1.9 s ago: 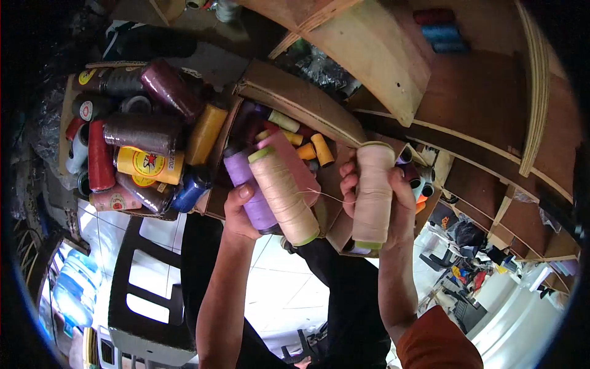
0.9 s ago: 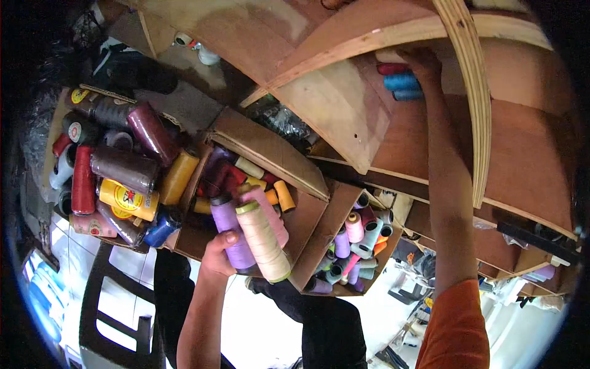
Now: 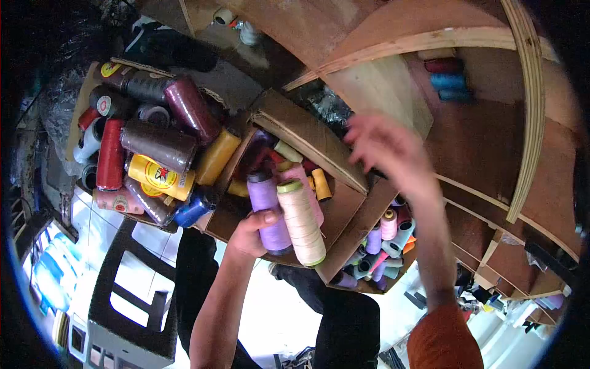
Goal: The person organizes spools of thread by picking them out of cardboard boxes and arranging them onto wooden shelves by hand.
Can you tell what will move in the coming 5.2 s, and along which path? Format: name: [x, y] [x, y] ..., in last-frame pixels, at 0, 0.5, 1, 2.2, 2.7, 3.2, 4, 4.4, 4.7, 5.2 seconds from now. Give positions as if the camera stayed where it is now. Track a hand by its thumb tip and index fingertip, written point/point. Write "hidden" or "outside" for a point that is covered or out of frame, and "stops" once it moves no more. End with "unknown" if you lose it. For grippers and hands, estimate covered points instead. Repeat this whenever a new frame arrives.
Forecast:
cream thread spool: [301, 222] [415, 107] hidden [434, 39] [434, 39] [434, 39] [434, 39] hidden hidden hidden
pink thread spool: [307, 191] [301, 199] [298, 199] [368, 193] hidden hidden [445, 34] hidden hidden hidden
purple thread spool: [268, 212] [276, 210] [271, 213] [298, 227] [295, 226] [290, 219] [371, 170] hidden hidden hidden
left hand: [270, 216]/[294, 192] [281, 217]/[301, 192] [276, 218]/[300, 197] [312, 233]/[321, 205] [312, 237]/[318, 213] [309, 230]/[315, 206] [327, 227]/[300, 170] [292, 226]/[281, 183] [287, 220]/[277, 181] [282, 241]/[274, 231]
right hand: [357, 146]/[352, 127] [446, 110]/[444, 98] [442, 20]/[455, 15] [381, 187]/[371, 155] [425, 21]/[435, 10] [425, 19]/[432, 11] [393, 178]/[392, 163] [423, 11]/[438, 2] [424, 14]/[432, 8] [319, 197]/[312, 188]

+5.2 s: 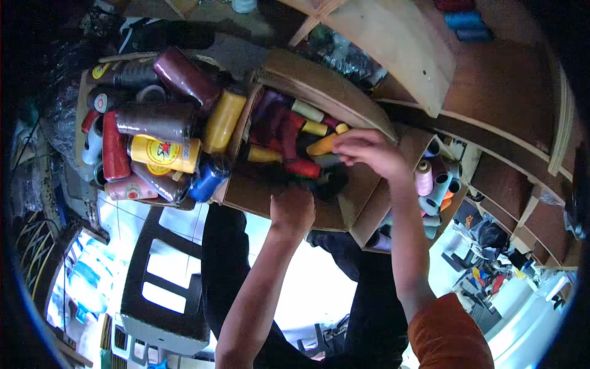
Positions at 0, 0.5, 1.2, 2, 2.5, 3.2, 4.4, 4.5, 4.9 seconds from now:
yellow thread spool: [323, 146] [318, 144] [285, 187] [302, 159] [297, 152] [295, 132] [316, 153] stops
yellow thread spool: [343, 130] [343, 130] [343, 130] [343, 130] [312, 143] [349, 157] [469, 43] stops
red thread spool: [302, 168] [302, 168] [295, 171] [277, 183] [269, 176] [269, 187] [269, 188] [270, 188] [271, 184]
maroon thread spool: [289, 138] [289, 138] [289, 138] hidden hidden [288, 187] [296, 191] [297, 190] [301, 188]
left hand: [310, 204]/[300, 194] [314, 212]/[302, 198] [284, 159]/[282, 164] [284, 172]/[286, 143] [271, 162]/[282, 134] [236, 156]/[277, 134] [226, 162]/[302, 132] [229, 159]/[304, 131] [234, 158]/[304, 131]
right hand: [342, 149]/[334, 141] [325, 155]/[328, 144] [298, 177]/[305, 160] [336, 142]/[341, 134] [313, 149]/[313, 132] [309, 186]/[320, 145] [470, 35]/[481, 36] stops

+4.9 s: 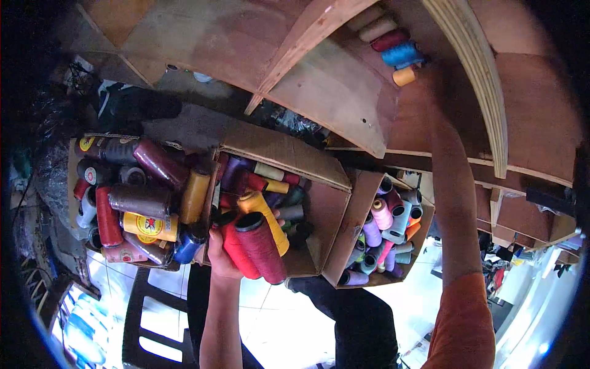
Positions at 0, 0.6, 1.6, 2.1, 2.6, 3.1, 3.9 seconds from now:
yellow thread spool: [265, 220] [252, 196] [266, 210] [272, 218] [370, 97] [391, 52] [392, 55]
red thread spool: [237, 247] [243, 237] [248, 240] [251, 241] [259, 250] [260, 247] [267, 227]
maroon thread spool: [261, 247] [272, 228] [402, 67] stops
left hand: [204, 232]/[257, 202] [223, 226]/[245, 201] unknown
right hand: [409, 66]/[419, 63] [259, 260]/[279, 222] [404, 62]/[420, 48] [298, 205]/[294, 176] [390, 92]/[392, 90] [394, 43]/[403, 38] [286, 249]/[284, 232]

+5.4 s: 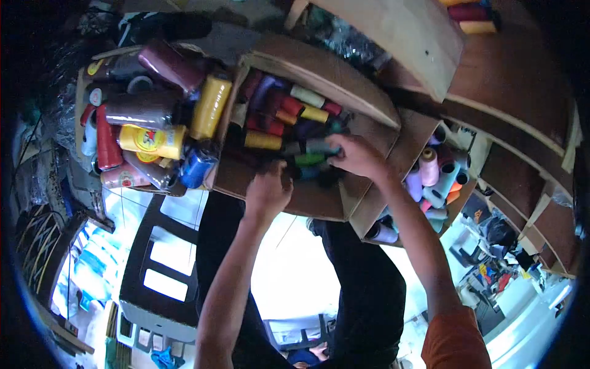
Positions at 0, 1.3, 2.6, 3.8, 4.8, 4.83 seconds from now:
blue thread spool: hidden hidden [331, 167] [416, 240] outside outside
yellow thread spool: [264, 140] [264, 140] [295, 163] [312, 241] [270, 232] [267, 232]
maroon thread spool: hidden hidden hidden [383, 149] [360, 124] [358, 123]
left hand: [287, 181]/[282, 168] [275, 129]/[278, 107] [313, 146]/[298, 110] [284, 188]/[361, 165] [264, 188]/[326, 164] [262, 187]/[323, 162]
right hand: [328, 164]/[327, 142] [304, 172]/[300, 155] [339, 163]/[352, 142] [447, 265]/[408, 221] unknown

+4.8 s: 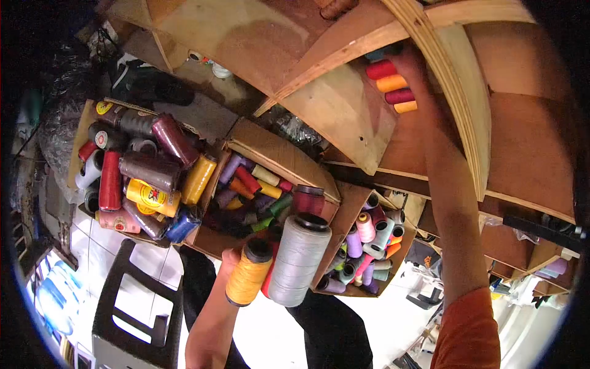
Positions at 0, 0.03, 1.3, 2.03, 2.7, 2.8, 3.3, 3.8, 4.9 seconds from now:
grey thread spool: [299, 260] [299, 260] [370, 93] [360, 61] [361, 51] stops
yellow thread spool: [249, 272] [247, 272] [263, 256] [259, 261] [259, 244] [270, 246] [358, 156] hidden hidden
red thread spool: [270, 275] [270, 274] [286, 248] [281, 250] [278, 241] [275, 240] [259, 239] [257, 239] [253, 240]
maroon thread spool: [307, 201] [306, 201] [298, 202] [291, 205] [269, 187] [270, 189] [267, 194] [266, 196] [270, 197]
left hand: [243, 243]/[283, 229] [242, 242]/[281, 228] [251, 236]/[290, 212] [248, 241]/[288, 217] [246, 223]/[272, 212] [259, 224]/[275, 208] [257, 213]/[264, 205] [258, 219]/[263, 209] [257, 233]/[264, 213]
right hand: [385, 46]/[397, 30] [384, 46]/[397, 28] [369, 102]/[385, 94] [357, 47]/[378, 29] [264, 283]/[284, 242] [258, 279]/[284, 244] [372, 167]/[354, 152] [334, 43]/[349, 40] [289, 166]/[288, 163]

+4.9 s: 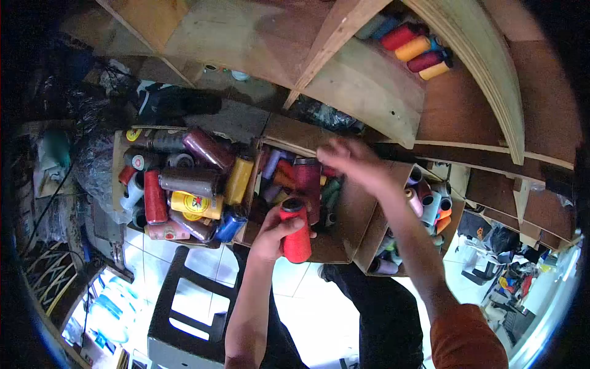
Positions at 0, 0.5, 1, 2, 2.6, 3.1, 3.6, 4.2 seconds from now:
red thread spool: [295, 231] [299, 227] [298, 227] [303, 227] [309, 216] [342, 38] hidden hidden
maroon thread spool: [307, 187] [362, 79] [354, 38] [347, 29] [347, 29] hidden hidden hidden
left hand: [297, 224]/[304, 203] [311, 218]/[299, 185] [314, 221]/[304, 193] [318, 220]/[309, 200] [320, 210]/[303, 186] [326, 219]/[282, 180] [298, 228]/[288, 216] [269, 177]/[271, 153]
right hand: [320, 154]/[320, 150] [369, 70]/[354, 70] [358, 26]/[350, 25] [344, 48]/[341, 44] [310, 244]/[309, 220] [329, 51]/[342, 44] [328, 141]/[326, 136] [288, 179]/[295, 166]

